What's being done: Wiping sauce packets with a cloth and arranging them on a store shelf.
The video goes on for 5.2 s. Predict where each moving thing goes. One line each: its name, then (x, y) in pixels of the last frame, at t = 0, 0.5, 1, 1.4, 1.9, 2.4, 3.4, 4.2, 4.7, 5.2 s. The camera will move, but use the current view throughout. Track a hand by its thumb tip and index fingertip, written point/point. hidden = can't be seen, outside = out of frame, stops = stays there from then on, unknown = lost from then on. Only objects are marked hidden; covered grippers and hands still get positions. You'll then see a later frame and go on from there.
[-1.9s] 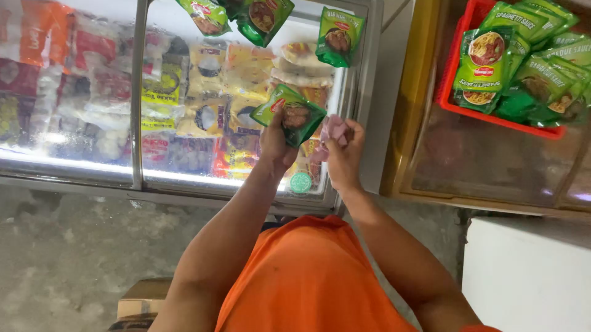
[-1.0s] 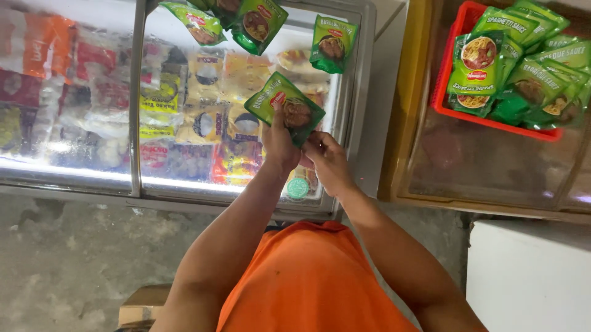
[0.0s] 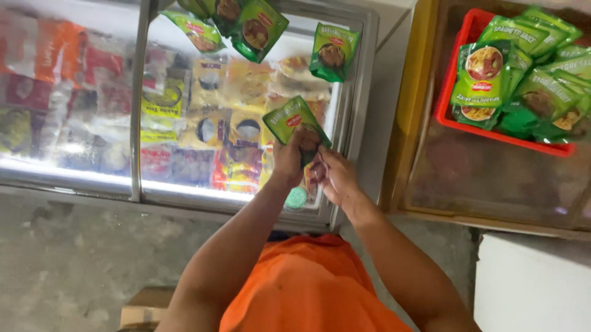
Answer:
pink cloth: (315, 173) (310, 180) (316, 182) (334, 158) (356, 99) (361, 18) hidden hidden outside outside
green barbecue sauce packet: (297, 128) (297, 131) (296, 145) (329, 183) hidden hidden hidden hidden hidden hidden
left hand: (301, 128)/(308, 134) (295, 128)/(304, 132) (280, 120)/(303, 122) (270, 77)/(303, 87) outside outside (334, 27)/outside (335, 25)/outside (331, 21)/outside (338, 45)/(333, 39)
right hand: (323, 148)/(319, 159) (314, 155)/(307, 156) (318, 163)/(313, 164) (346, 130)/(334, 128) (356, 61)/(352, 52) outside outside outside outside outside

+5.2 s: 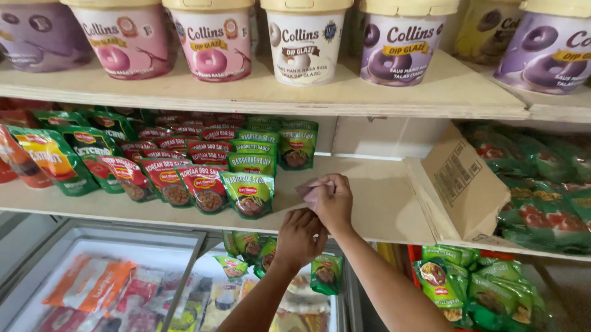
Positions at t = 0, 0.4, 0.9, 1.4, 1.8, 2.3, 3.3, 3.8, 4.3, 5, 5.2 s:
pink cloth: (315, 194) (308, 265) (325, 262) (322, 267) (320, 271) (317, 276) (312, 285) (298, 287) (308, 306) outside outside
green barbecue sauce packet: (326, 274) (326, 274) (326, 274) (307, 239) (296, 270) (299, 290) (295, 272) (297, 276) (293, 276) (305, 271) (303, 269)
left hand: (322, 230)/(319, 227) (313, 273)/(307, 261) (309, 302)/(309, 300) (291, 287)/(305, 292) (286, 287)/(291, 291) (298, 293)/(322, 307) (298, 276)/(323, 287) (290, 281)/(313, 288) (293, 285)/(306, 292) (305, 281)/(312, 283) (312, 283)/(314, 283)
right hand: (325, 185)/(324, 182) (332, 253)/(324, 255) (319, 267)/(324, 253) (320, 257)/(323, 257) (305, 312)/(301, 303) (324, 275)/(324, 267) (314, 297)/(315, 297) (310, 307)/(300, 287) (305, 310)/(306, 300) (314, 319)/(315, 311) (311, 313)/(310, 315)

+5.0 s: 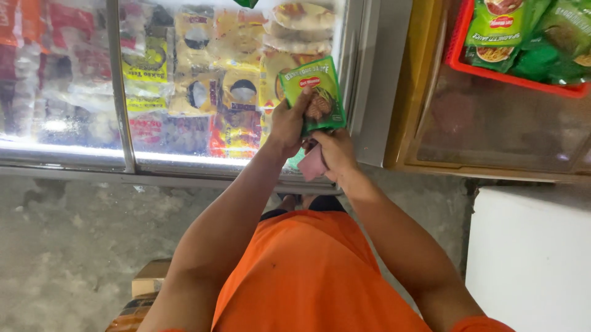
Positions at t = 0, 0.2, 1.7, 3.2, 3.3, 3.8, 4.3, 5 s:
pink cloth: (312, 162) (310, 156) (347, 142) hidden hidden outside outside outside
green barbecue sauce packet: (314, 94) (314, 91) (324, 126) (323, 67) (325, 45) outside outside outside
left hand: (306, 89)/(315, 91) (316, 93)/(318, 92) (307, 147)/(304, 98) (306, 103)/(308, 79) (308, 89)/(310, 59) outside outside outside
right hand: (314, 131)/(315, 122) (312, 125)/(310, 127) (346, 101)/(335, 111) (366, 24)/(346, 30) outside/(349, 3) outside outside outside

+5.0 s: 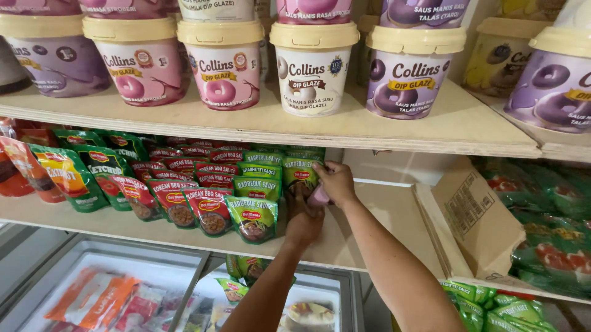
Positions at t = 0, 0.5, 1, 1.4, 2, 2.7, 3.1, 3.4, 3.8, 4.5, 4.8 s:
pink cloth: (319, 196) (321, 202) (322, 202) (319, 203) (325, 190) (307, 276) (305, 305) (303, 314) (310, 319) outside outside
green barbecue sauce packet: (301, 178) (302, 178) (302, 177) (303, 176) (301, 174) (303, 161) hidden hidden hidden hidden hidden
green spaghetti sauce packet: (277, 257) (277, 257) (277, 257) (277, 257) (277, 257) (277, 257) (277, 249) (274, 245) (295, 269) (317, 307) (321, 303)
left hand: (322, 210)/(296, 184) (322, 210)/(296, 184) (323, 210)/(296, 185) (323, 210)/(298, 184) (322, 215)/(299, 192) (302, 288)/(299, 275) (284, 271)/(266, 253) (273, 260)/(251, 254) (293, 280)/(292, 283) outside/(308, 303) (304, 319)/(300, 292)
right hand: (314, 164)/(314, 167) (315, 169)/(315, 170) (315, 171)/(314, 176) (312, 180)/(314, 180) (323, 187)/(323, 177) (313, 285)/(310, 274) (310, 300)/(308, 291) (308, 308)/(307, 299) (312, 312)/(314, 301) outside/(326, 312) (331, 328)/(326, 304)

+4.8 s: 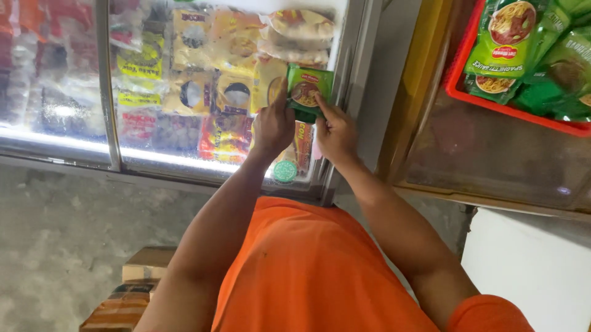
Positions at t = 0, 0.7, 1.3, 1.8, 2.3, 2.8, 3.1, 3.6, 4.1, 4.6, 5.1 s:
pink cloth: (317, 148) (291, 79) (307, 69) (313, 69) (271, 109) (355, 103) (363, 115) (311, 114) (310, 93) (315, 91) (319, 89)
green spaghetti sauce packet: (309, 92) (290, 111) (299, 114) (303, 107) (300, 82) (308, 85) (323, 90) (283, 105) (295, 122) (298, 102) (313, 102)
left hand: (287, 108)/(282, 76) (282, 95)/(301, 90) (287, 102)/(305, 99) (291, 99)/(305, 96) (283, 132)/(293, 120) (279, 89)/(293, 78) (284, 94)/(287, 72) (274, 89)/(307, 89) (284, 87)/(311, 90) (277, 89)/(283, 90) (302, 108)/(282, 70)
right hand: (319, 117)/(316, 92) (311, 100)/(325, 55) (327, 92)/(342, 56) (323, 88)/(322, 73) (282, 138)/(277, 107) (362, 74)/(345, 75) (354, 62)/(336, 66) (320, 106)/(324, 85) (318, 102)/(312, 82) (307, 100)/(312, 104) (320, 96)/(327, 93)

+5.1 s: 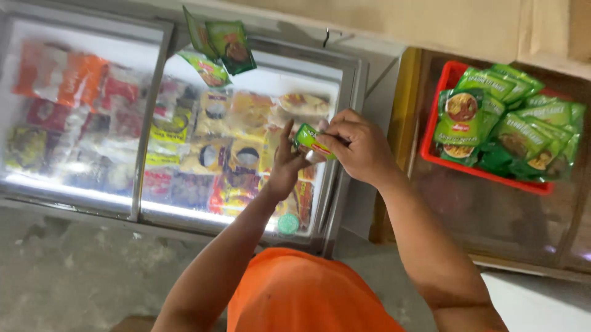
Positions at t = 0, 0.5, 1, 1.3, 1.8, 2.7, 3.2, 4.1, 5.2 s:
pink cloth: (320, 134) (335, 48) outside outside outside outside outside (297, 95) (279, 150)
green spaghetti sauce packet: (315, 143) (327, 94) (297, 11) outside outside outside outside outside hidden
left hand: (306, 151)/(291, 121) (331, 125)/(287, 72) (305, 72)/(273, 32) (331, 71)/(294, 4) (332, 54)/outside (325, 44)/outside (324, 46)/outside (308, 142)/(304, 136) (218, 73)/(213, 63)
right hand: (321, 138)/(326, 137) (336, 72)/(336, 62) outside outside outside outside outside (324, 96)/(311, 87) (286, 140)/(282, 135)

